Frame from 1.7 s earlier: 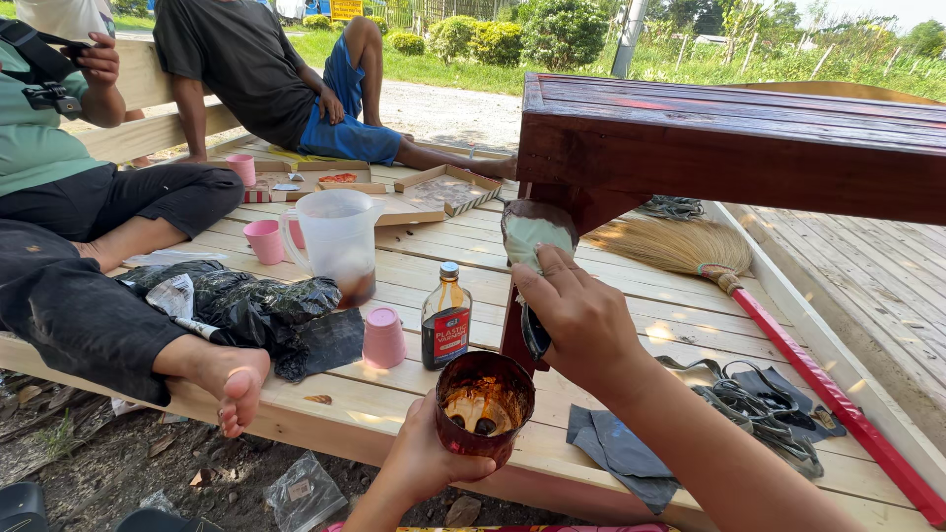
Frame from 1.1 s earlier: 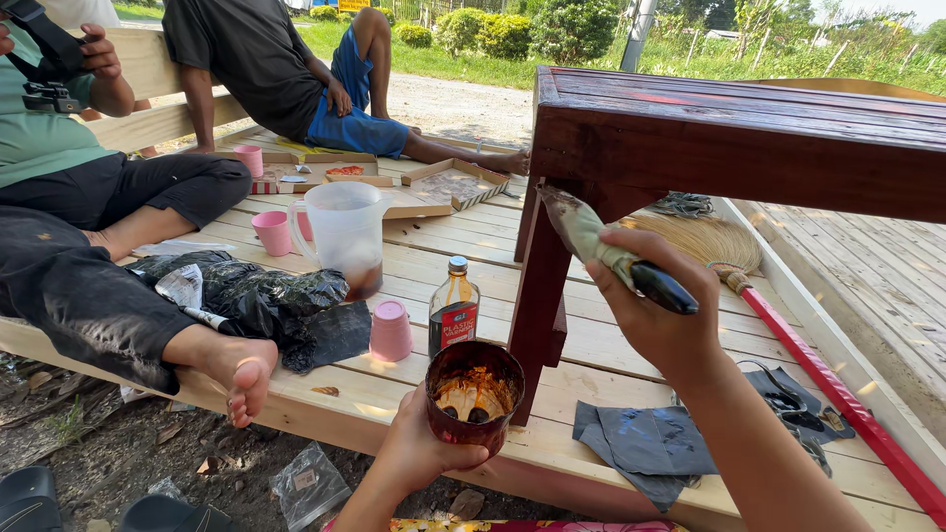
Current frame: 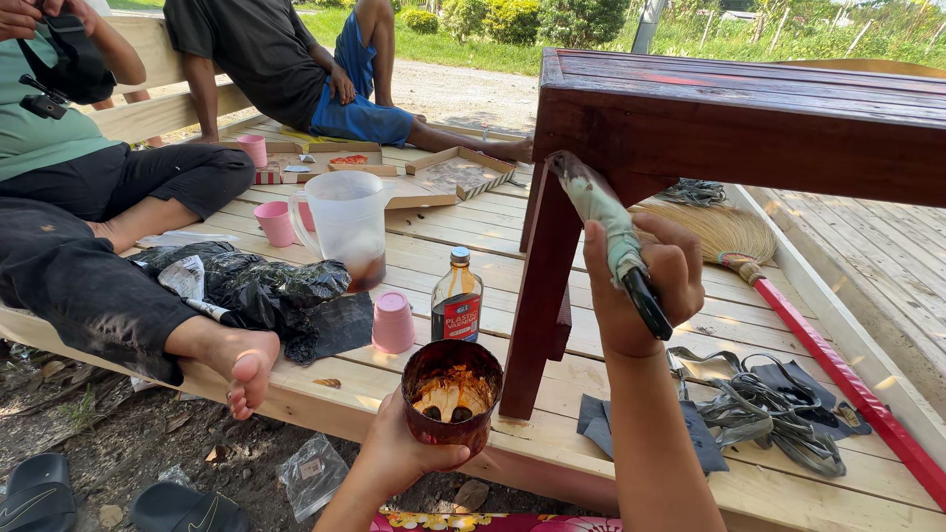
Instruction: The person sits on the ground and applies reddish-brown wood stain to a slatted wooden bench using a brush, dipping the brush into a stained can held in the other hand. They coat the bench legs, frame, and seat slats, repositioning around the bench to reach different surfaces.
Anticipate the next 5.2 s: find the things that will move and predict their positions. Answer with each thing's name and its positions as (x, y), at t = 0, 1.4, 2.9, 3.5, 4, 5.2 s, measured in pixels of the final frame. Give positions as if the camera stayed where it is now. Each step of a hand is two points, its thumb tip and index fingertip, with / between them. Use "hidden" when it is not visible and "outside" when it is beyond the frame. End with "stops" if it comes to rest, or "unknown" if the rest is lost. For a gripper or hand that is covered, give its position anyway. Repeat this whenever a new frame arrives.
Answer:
stain-coated cut plastic container: (451, 396) (490, 410) (527, 451) (528, 435) (532, 413) (546, 371)
black-handled paintbrush with pale green wrap: (610, 233) (566, 388) (551, 437) (543, 422) (542, 424) (576, 366)
left hand: (465, 453)/(441, 382) (500, 456)/(465, 359) (538, 504)/(531, 412) (545, 489)/(518, 394) (546, 476)/(524, 398) (558, 428)/(524, 342)
right hand: (587, 228)/(629, 259) (563, 422)/(568, 377) (571, 458)/(549, 437) (534, 443)/(532, 425) (546, 443)/(541, 422) (568, 382)/(573, 361)

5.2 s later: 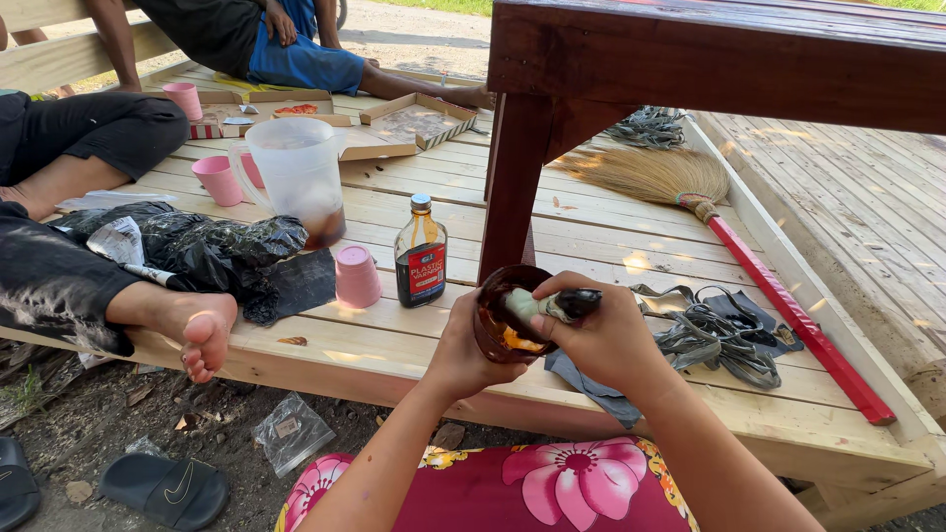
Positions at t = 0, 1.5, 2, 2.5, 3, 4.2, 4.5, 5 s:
stain-coated cut plastic container: (513, 315) (511, 304) (470, 304) (481, 301) (472, 297) (484, 293) (481, 295) (474, 292)
black-handled paintbrush with pale green wrap: (541, 306) (599, 187) (604, 208) (631, 188) (615, 212) (761, 111) (544, 103) (917, 130)
left hand: (526, 368)/(491, 288) (527, 353)/(502, 303) (492, 351)/(466, 299) (501, 349)/(472, 296) (491, 347)/(465, 290) (504, 346)/(476, 282) (505, 342)/(475, 280) (498, 340)/(470, 281)
right hand: (534, 322)/(538, 302) (601, 240)/(590, 225) (598, 255)/(599, 247) (619, 242)/(618, 234) (604, 242)/(626, 222) (729, 129)/(747, 122) (515, 154)/(520, 133) (944, 150)/outside

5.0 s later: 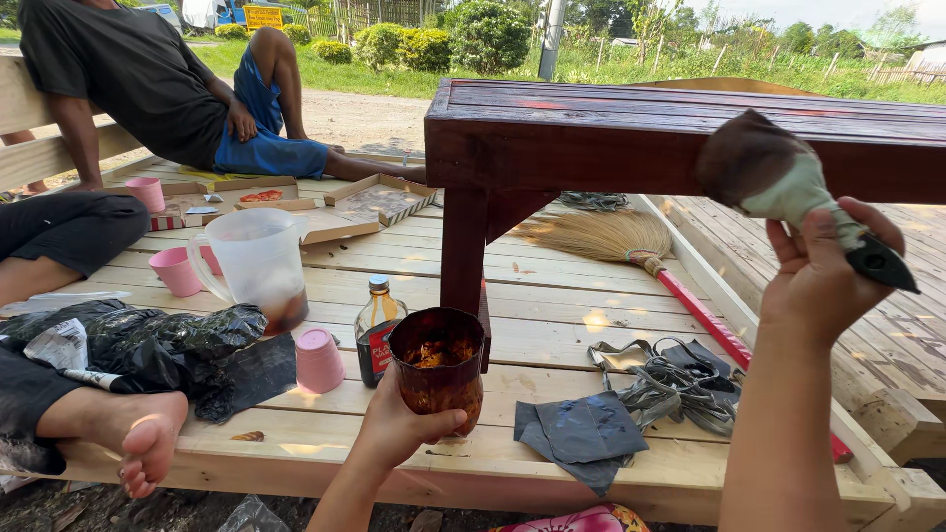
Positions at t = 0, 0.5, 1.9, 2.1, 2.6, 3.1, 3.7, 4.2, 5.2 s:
stain-coated cut plastic container: (438, 366) (448, 370) (519, 494) (521, 487) (468, 436) (440, 434) (451, 420) (456, 416) (435, 415)
black-handled paintbrush with pale green wrap: (798, 195) (576, 218) (525, 486) (528, 484) (557, 338) (514, 298) (521, 296) (520, 284) (512, 277)
left hand: (464, 414)/(433, 355) (473, 422)/(443, 364) outside/(503, 434) outside/(502, 438) (486, 494)/(445, 420) (462, 492)/(420, 420) (475, 479)/(433, 403) (480, 476)/(437, 403) (462, 472)/(418, 404)
right hand: (822, 210)/(859, 211) (553, 252)/(563, 244) (537, 511)/(513, 489) (540, 510)/(518, 486) (588, 327)/(583, 321) (527, 280)/(529, 280) (555, 289)/(544, 291) (550, 288)/(539, 291) (536, 251)/(533, 256)

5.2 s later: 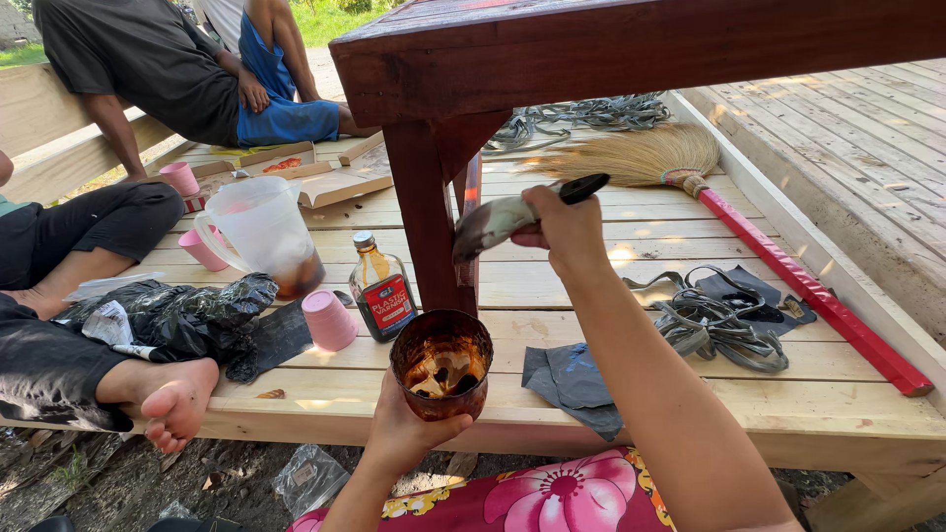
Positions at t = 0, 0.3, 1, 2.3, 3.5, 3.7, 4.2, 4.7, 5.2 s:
stain-coated cut plastic container: (442, 365) (443, 359) (423, 373) (385, 365) (353, 353) (360, 351) (370, 364) (389, 366) (379, 376)
black-handled paintbrush with pale green wrap: (510, 217) (525, 245) (515, 248) (525, 295) (481, 397) (476, 341) (549, 353) (505, 352) (515, 338)
left hand: (470, 419)/(426, 356) (470, 413)/(428, 347) (453, 425)/(409, 368) (423, 414)/(387, 354) (394, 400)/(351, 341) (402, 401)/(360, 340) (410, 416)/(369, 353) (424, 419)/(392, 359) (413, 431)/(384, 373)
right hand: (533, 186)/(532, 192) (556, 227)/(548, 234) (528, 232)/(538, 236) (533, 314)/(531, 292) (506, 436)/(478, 417) (493, 376)/(481, 357) (564, 343)/(566, 337) (508, 336)/(511, 335) (543, 341)/(534, 343)

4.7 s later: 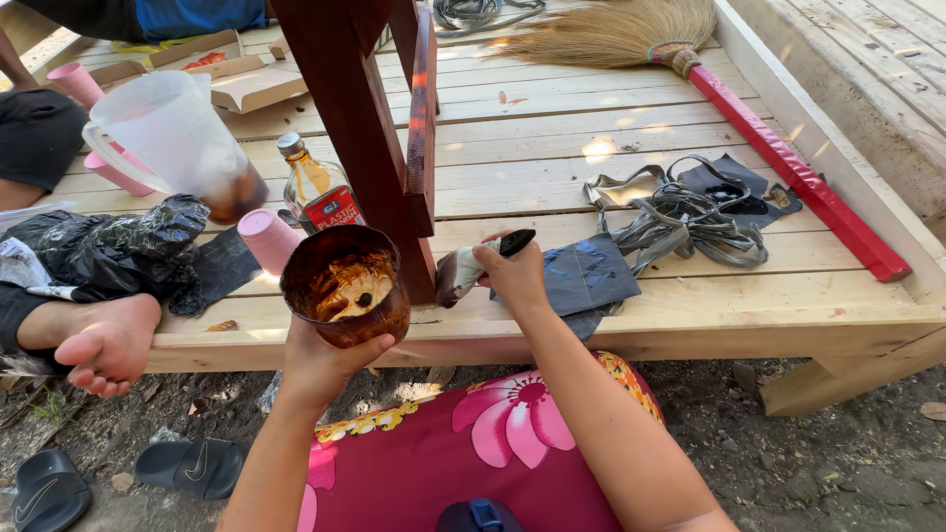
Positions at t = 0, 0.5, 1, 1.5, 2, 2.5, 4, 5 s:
stain-coated cut plastic container: (346, 288) (337, 299) (345, 297) (442, 327) (460, 335) (458, 328) (355, 358) (377, 330)
black-handled paintbrush with pale green wrap: (475, 265) (486, 249) (484, 267) (475, 302) (465, 335) (459, 349) (488, 252) (479, 266)
left hand: (390, 339)/(349, 280) (380, 352)/(344, 296) (388, 349)/(345, 288) (455, 359)/(404, 278) (464, 348)/(430, 275) (476, 366)/(415, 279) (388, 414)/(357, 351) (410, 388)/(382, 321)
right hand: (477, 247)/(481, 246) (516, 250)/(507, 252) (508, 256)/(504, 256) (481, 330)/(467, 295) (479, 364)/(450, 334) (470, 373)/(446, 343) (501, 232)/(503, 229) (496, 248)/(499, 245)

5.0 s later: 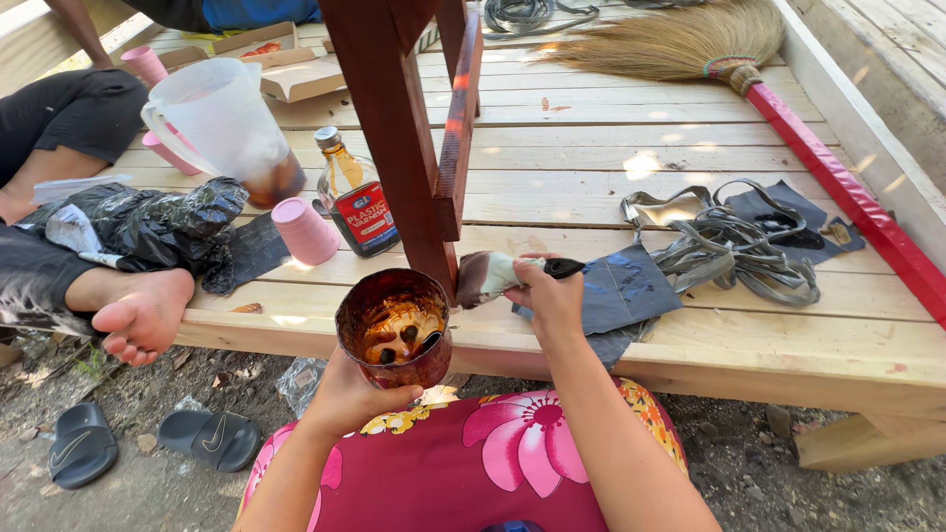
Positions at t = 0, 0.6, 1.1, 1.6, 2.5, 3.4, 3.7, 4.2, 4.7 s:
stain-coated cut plastic container: (395, 328) (396, 314) (397, 289) (375, 284) (363, 291) (474, 331) (492, 335) (490, 333) (500, 335)
black-handled paintbrush with pale green wrap: (504, 273) (525, 264) (507, 276) (523, 260) (539, 270) (567, 292) (462, 379) (488, 366) (513, 336)
left hand: (420, 391)/(400, 320) (425, 369)/(386, 298) (433, 346)/(392, 274) (417, 338)/(370, 276) (399, 351)/(341, 279) (483, 368)/(431, 287) (498, 371)/(449, 290) (504, 370)/(454, 298) (517, 352)/(459, 290)
right hand: (523, 258)/(526, 255) (551, 257)/(550, 251) (522, 266)/(523, 260) (552, 263)/(549, 254) (549, 290)/(554, 270) (577, 319)/(584, 289) (466, 424)/(456, 378) (497, 386)/(481, 366) (535, 356)/(501, 336)

